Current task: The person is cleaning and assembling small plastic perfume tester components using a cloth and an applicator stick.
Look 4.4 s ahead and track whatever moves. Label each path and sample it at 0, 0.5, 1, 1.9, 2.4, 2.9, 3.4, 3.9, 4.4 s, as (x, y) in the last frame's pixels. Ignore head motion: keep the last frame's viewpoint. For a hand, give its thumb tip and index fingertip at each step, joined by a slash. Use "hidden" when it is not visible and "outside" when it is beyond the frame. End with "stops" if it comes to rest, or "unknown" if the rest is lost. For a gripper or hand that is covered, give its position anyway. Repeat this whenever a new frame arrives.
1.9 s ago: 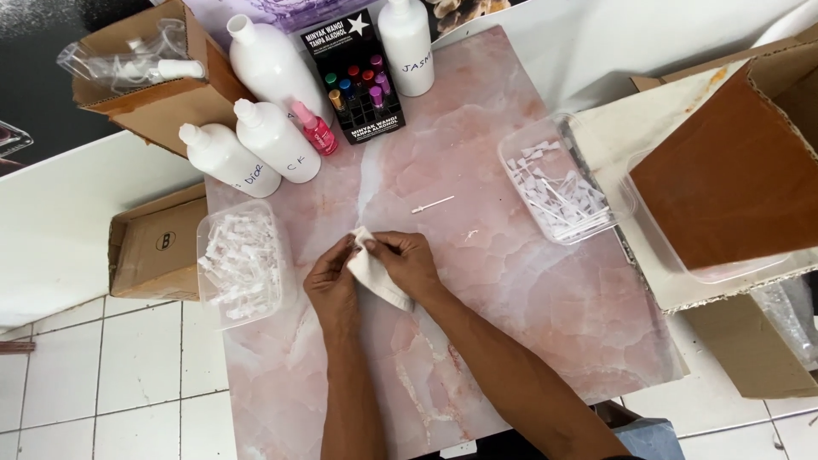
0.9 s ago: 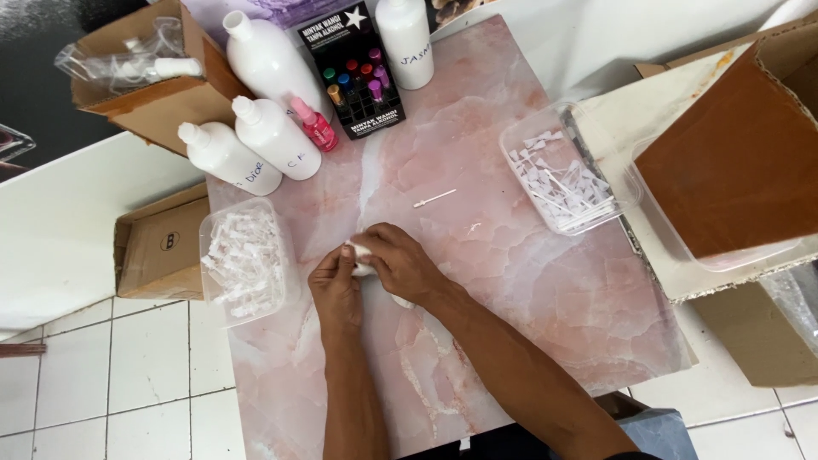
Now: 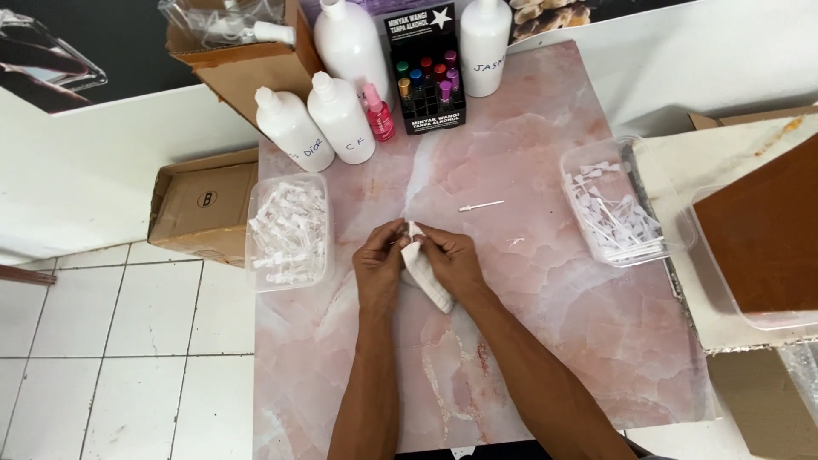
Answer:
white cloth: (426, 271) (429, 264) (435, 266) (425, 272) (421, 301) (430, 299) stops
small clear tester vial: (401, 243) (402, 243) (409, 246) (404, 237) (380, 235) (415, 234) (416, 234) stops
left hand: (413, 238)/(404, 219) (418, 237)/(413, 221) (428, 241)/(420, 222) (421, 242)/(407, 219) (404, 229)/(386, 212) (422, 238)/(415, 214) (424, 241)/(413, 212) (424, 241)/(413, 212) (416, 242)/(401, 206)
right hand: (419, 237)/(411, 225) (427, 223)/(416, 222) (426, 225)/(419, 228) (421, 233)/(408, 225) (415, 262)/(415, 274) (429, 237)/(419, 232) (429, 236)/(416, 231) (429, 236)/(418, 232) (432, 229)/(422, 228)

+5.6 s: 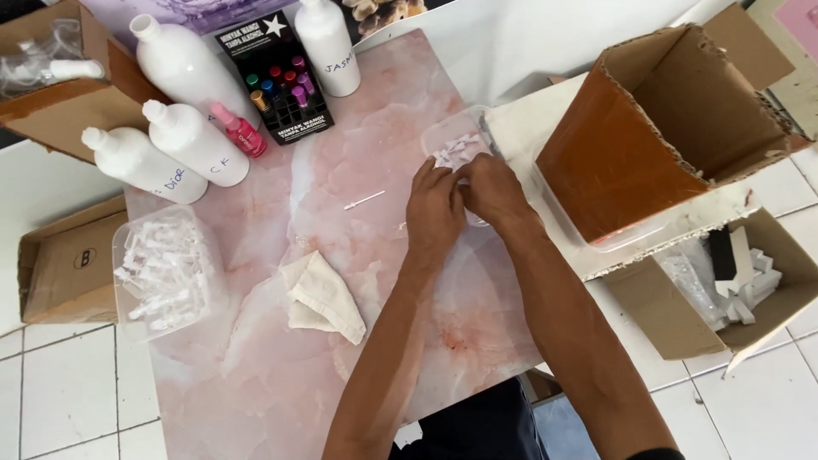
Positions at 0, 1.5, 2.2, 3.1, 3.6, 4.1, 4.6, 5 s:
small clear tester vial: (302, 241) (302, 241) (289, 232) (294, 228) (293, 221) stops
white vial cap with stem: hidden (256, 228) (259, 233) (278, 229) (281, 222) stops
left hand: (457, 189)/(459, 177) (264, 230)/(247, 215) (267, 233)/(255, 221) (286, 228)/(277, 218) (276, 225)/(274, 215) (282, 224)/(280, 217) stops
right hand: (462, 189)/(455, 181) (311, 249)/(298, 228) (298, 236)/(287, 223) (297, 231)/(292, 215) (299, 228)/(289, 209) (306, 224)/(290, 207) stops

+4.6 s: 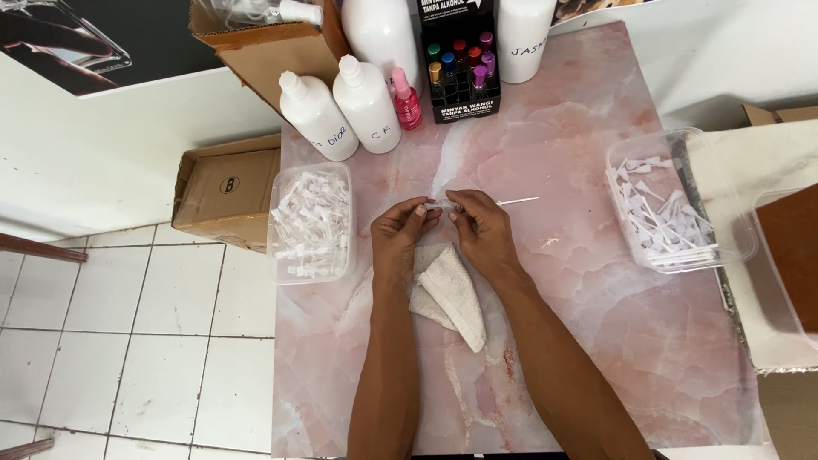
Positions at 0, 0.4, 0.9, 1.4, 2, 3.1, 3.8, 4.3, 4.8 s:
small clear tester vial: (446, 204) (444, 203) (446, 202) (447, 200) (452, 200) (452, 211) (453, 218) (455, 220) (447, 210)
white vial cap with stem: (429, 206) (428, 205) (430, 203) (431, 203) (436, 205) (436, 212) (436, 220) (438, 221) (435, 203)
left hand: (425, 207)/(426, 198) (424, 204)/(426, 199) (424, 205)/(426, 197) (424, 203)/(427, 199) (429, 206)/(433, 199) (429, 212)/(438, 205) (430, 218)/(438, 214) (432, 218)/(441, 216) (428, 205)/(436, 202)
right hand: (450, 213)/(444, 193) (452, 213)/(446, 190) (453, 210)/(452, 185) (452, 208)/(452, 185) (458, 205)/(453, 185) (453, 221)/(454, 201) (452, 227)/(453, 208) (454, 229)/(455, 209) (452, 215)/(453, 199)

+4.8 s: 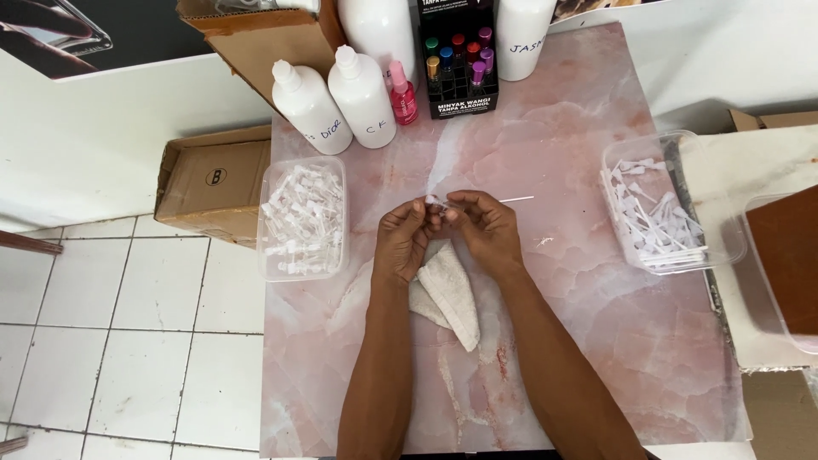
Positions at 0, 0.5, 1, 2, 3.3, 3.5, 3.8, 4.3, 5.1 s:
white vial cap with stem: (431, 199) (435, 194) (447, 189) (461, 210) (472, 210) (451, 196) (428, 193) stops
left hand: (423, 201)/(431, 198) (434, 201)/(434, 192) (442, 198)/(441, 187) (457, 212)/(460, 194) (469, 219)/(468, 202) (451, 209)/(443, 191) (429, 198)/(430, 185) (428, 203)/(430, 192) (424, 202)/(424, 189)
right hand: (448, 212)/(449, 196) (443, 215)/(445, 185) (445, 211)/(443, 189) (478, 184)/(459, 189) (516, 175)/(453, 179) (459, 199)/(454, 183) (440, 213)/(445, 190) (433, 218)/(449, 189) (436, 214)/(439, 193)

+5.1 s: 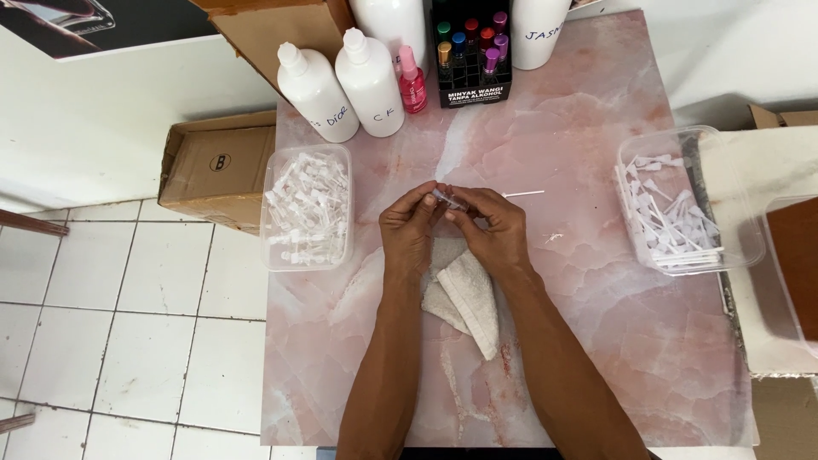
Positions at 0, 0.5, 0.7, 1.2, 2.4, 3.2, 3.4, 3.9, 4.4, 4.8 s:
small clear tester vial: (450, 202) (451, 203) (452, 202) (448, 201) (454, 203) (457, 203) (457, 203) (456, 204) (456, 202) (466, 199)
right hand: (444, 210)/(449, 189) (443, 213)/(452, 193) (446, 212)/(455, 192) (447, 212)/(456, 191) (447, 207)/(453, 187) (454, 211)/(458, 193) (453, 212)/(459, 195) (451, 210)/(457, 193) (458, 206)/(458, 189) (470, 203)/(480, 169)

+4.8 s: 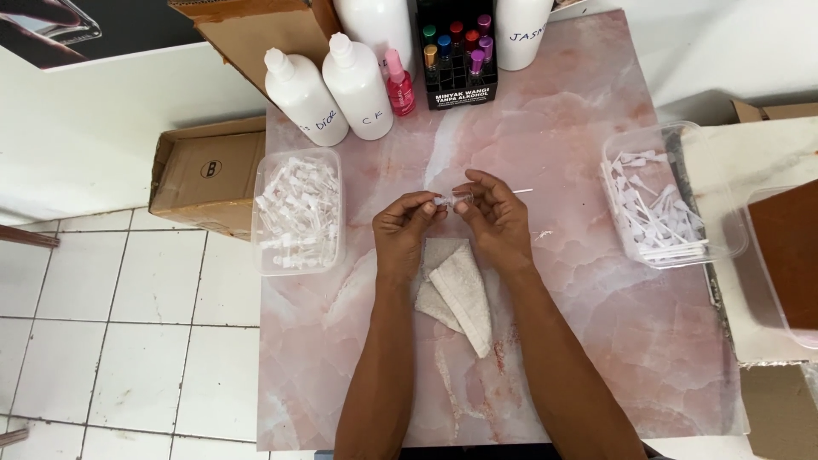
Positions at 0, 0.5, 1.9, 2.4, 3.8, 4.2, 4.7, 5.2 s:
small clear tester vial: (455, 199) (455, 198) (461, 204) (470, 212) (475, 221) (473, 214) (452, 202) (438, 204)
white vial cap with stem: (440, 201) (436, 198) (446, 211) (456, 218) (465, 223) (461, 217) (441, 195) (437, 193)
left hand: (433, 203)/(433, 195) (430, 201)/(429, 192) (442, 212)/(448, 203) (451, 218)/(456, 209) (465, 220)/(467, 215) (458, 215)/(464, 210) (445, 202)/(442, 190) (434, 200)/(435, 190)
right hand: (459, 203)/(467, 170) (454, 206)/(461, 186) (483, 190)/(459, 181) (500, 184)/(463, 197) (496, 185)/(473, 210) (498, 187)/(467, 207) (452, 208)/(446, 193) (449, 212)/(441, 187)

